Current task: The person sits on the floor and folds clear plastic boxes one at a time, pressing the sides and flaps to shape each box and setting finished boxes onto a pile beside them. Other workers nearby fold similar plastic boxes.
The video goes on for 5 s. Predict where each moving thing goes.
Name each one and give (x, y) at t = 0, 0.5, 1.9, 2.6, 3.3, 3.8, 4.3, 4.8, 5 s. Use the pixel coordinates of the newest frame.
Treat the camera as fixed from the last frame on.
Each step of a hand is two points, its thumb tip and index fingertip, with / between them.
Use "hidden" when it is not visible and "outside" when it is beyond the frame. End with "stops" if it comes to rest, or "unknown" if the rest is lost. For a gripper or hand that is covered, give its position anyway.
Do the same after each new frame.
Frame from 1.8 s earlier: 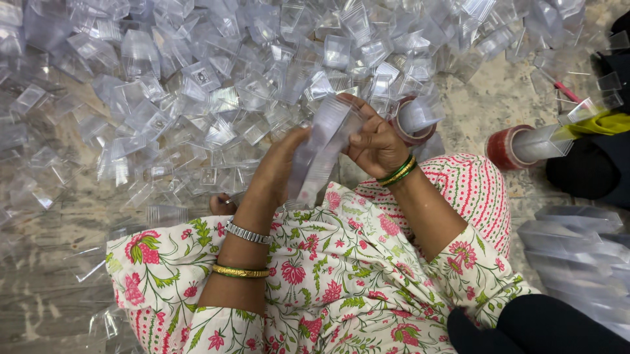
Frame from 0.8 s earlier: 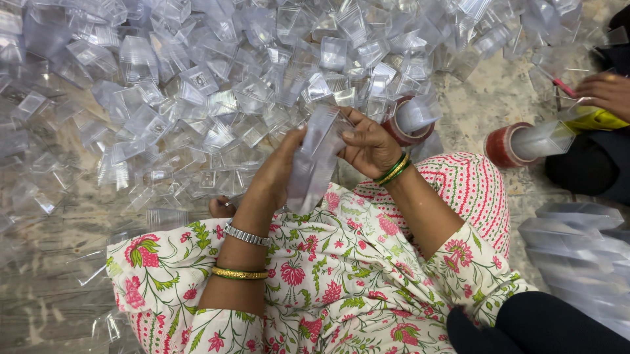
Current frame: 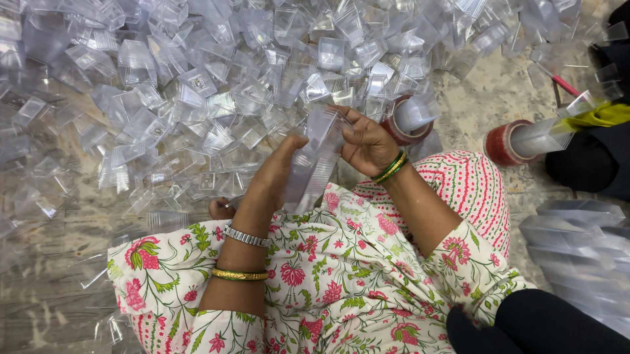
stack of clear plastic cups: (313, 157) (313, 157) (308, 174) (302, 165) (310, 160) (303, 157) (306, 157) (346, 156) (347, 147)
clear plastic cup: hidden hidden (335, 119) (445, 93) (425, 109) stops
left hand: (301, 139)/(315, 144) (307, 141)/(312, 144) (305, 139)/(314, 144) (295, 128)/(307, 134) (307, 130)/(311, 120) (268, 120)/(282, 134) (271, 118)/(300, 127) (267, 114)/(303, 124) (303, 136)/(315, 155)
right hand: (348, 131)/(327, 108) (351, 125)/(332, 105) (353, 128)/(337, 99) (450, 87)/(471, 78) (334, 141)/(325, 128) (333, 156)/(331, 148) (338, 134)/(326, 119) (367, 109)/(342, 113) (379, 107)/(339, 116)

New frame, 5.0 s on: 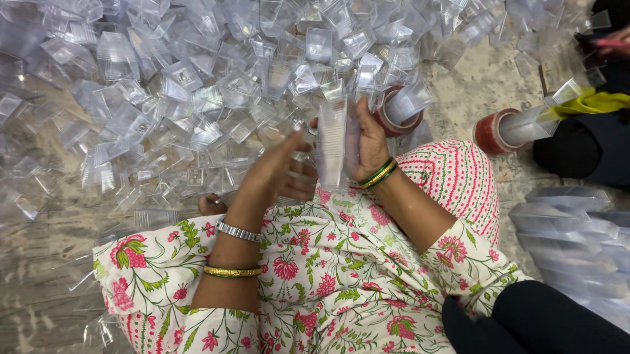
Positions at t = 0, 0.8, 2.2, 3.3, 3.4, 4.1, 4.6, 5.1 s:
stack of clear plastic cups: (336, 141) (308, 145) (309, 143) stops
left hand: (291, 131)/(304, 149) (289, 123)/(314, 138) (301, 129)/(299, 143) (301, 131)/(299, 117) (301, 131)/(300, 120) (302, 129)/(300, 115) (304, 134)/(297, 136) (305, 130)/(296, 107)
right hand: (367, 99)/(327, 109) (330, 138)/(325, 100) (335, 133)/(324, 100) (344, 120)/(339, 93) (343, 119)/(339, 95) (337, 120)/(334, 100) (341, 111)/(332, 96) (341, 114)/(335, 102)

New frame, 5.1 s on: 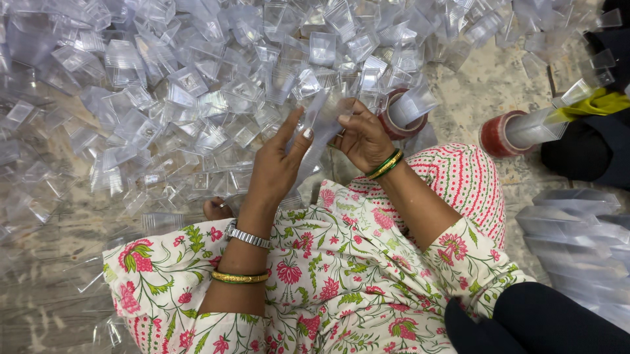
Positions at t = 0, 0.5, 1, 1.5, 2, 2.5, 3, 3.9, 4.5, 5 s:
stack of clear plastic cups: (314, 141) (313, 140) (308, 145) (308, 143) (310, 143) (314, 142) (315, 144) (311, 156) (303, 159) (301, 159)
clear plastic cup: hidden hidden hidden hidden hidden hidden hidden (339, 102) (337, 103) (466, 62)
left hand: (309, 133)/(300, 110) (309, 138)/(301, 138) (302, 140)/(296, 132) (301, 140)/(294, 137) (304, 140)/(297, 134) (305, 145)/(303, 137) (308, 145)/(305, 134) (304, 143)/(301, 138) (299, 141)/(294, 140) (295, 137)/(292, 136)
right hand: (345, 116)/(338, 104) (350, 111)/(344, 99) (340, 118)/(336, 105) (343, 112)/(334, 105) (343, 117)/(338, 108) (353, 110)/(344, 101) (358, 104)/(347, 93) (354, 104)/(349, 96) (358, 99)/(357, 97) (472, 65)/(486, 59)

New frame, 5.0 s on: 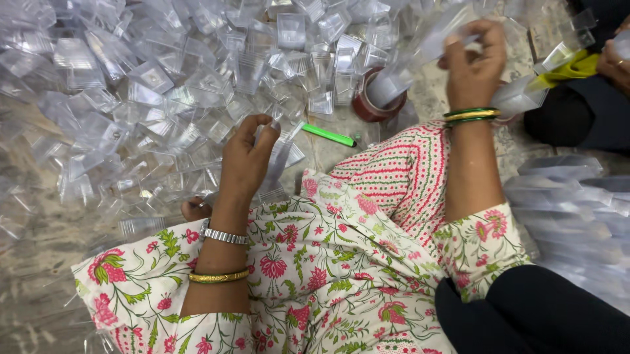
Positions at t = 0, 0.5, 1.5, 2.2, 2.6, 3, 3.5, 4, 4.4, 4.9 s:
stack of clear plastic cups: (281, 149) (287, 143) (281, 147) (294, 128) (321, 120) (509, 90) hidden hidden hidden hidden
clear plastic cup: (443, 34) (333, 72) hidden hidden hidden hidden hidden hidden hidden hidden
left hand: (272, 127)/(270, 126) (281, 123)/(284, 118) (232, 109)/(278, 116) (222, 110)/(261, 94) (198, 103)/(238, 99) (199, 91)/(230, 87) (195, 103)/(204, 103) (193, 105)/(200, 102) (163, 97)/(173, 88) (175, 90)/(183, 86)
right hand: (449, 37)/(463, 30) (344, 81)/(349, 71) (329, 91)/(323, 83) (287, 150)/(301, 76) (330, 115)/(313, 64) (503, 80)/(531, 27) (484, 182)/(490, 154) (498, 184)/(507, 165) (450, 97)/(452, 89) (280, 184)/(268, 180)

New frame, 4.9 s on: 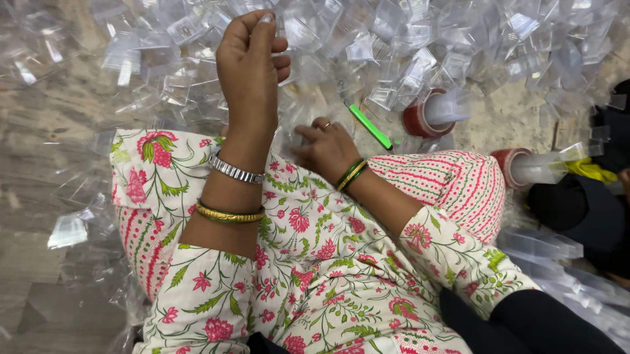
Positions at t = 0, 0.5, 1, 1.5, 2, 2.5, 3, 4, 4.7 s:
short stack of clear plastic cups: hidden hidden hidden (315, 152) (344, 106) (311, 74) (307, 76) (324, 144) (316, 109)
left hand: (266, 20)/(272, 20) (269, 31)/(277, 26) (282, 47)/(284, 45) (308, 94)/(303, 90) (359, 121)/(344, 84) (312, 52)/(301, 54) (310, 45)/(303, 62) (346, 118)/(338, 103) (325, 78)/(312, 86)
right hand: (300, 158)/(292, 149) (305, 189)/(302, 186) (331, 138)/(333, 124) (327, 142)/(330, 125) (365, 111)/(358, 112) (340, 126)/(342, 119) (324, 123)/(327, 119) (345, 136)/(339, 125) (372, 126)/(372, 115)

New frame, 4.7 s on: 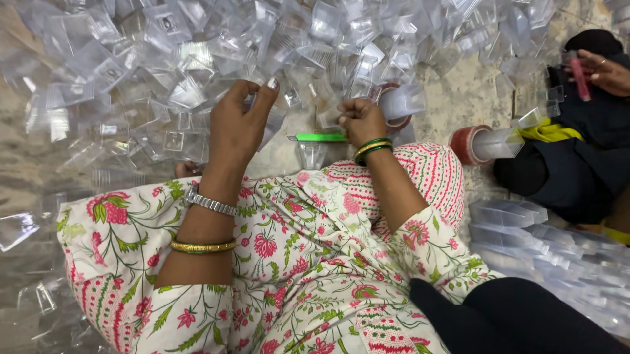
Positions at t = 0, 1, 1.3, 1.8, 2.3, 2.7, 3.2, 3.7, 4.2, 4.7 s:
short stack of clear plastic cups: (270, 118) (270, 122) (271, 135) (288, 153) (266, 119) (268, 123) (268, 123) (262, 126) (258, 127) (262, 122)
left hand: (271, 87)/(262, 94) (274, 93)/(262, 101) (280, 105)/(265, 112) (308, 136)/(297, 115) (263, 80)/(257, 90) (267, 82)/(260, 93) (266, 84)/(258, 94) (260, 88)/(254, 96) (257, 89)/(251, 98) (261, 82)/(253, 91)
right hand: (337, 117)/(335, 106) (348, 127)/(349, 126) (325, 117)/(325, 114) (312, 138)/(297, 136) (318, 110)/(316, 92) (338, 112)/(337, 99) (312, 108)/(318, 97) (347, 105)/(345, 103) (366, 100)/(367, 93) (336, 129)/(336, 118)

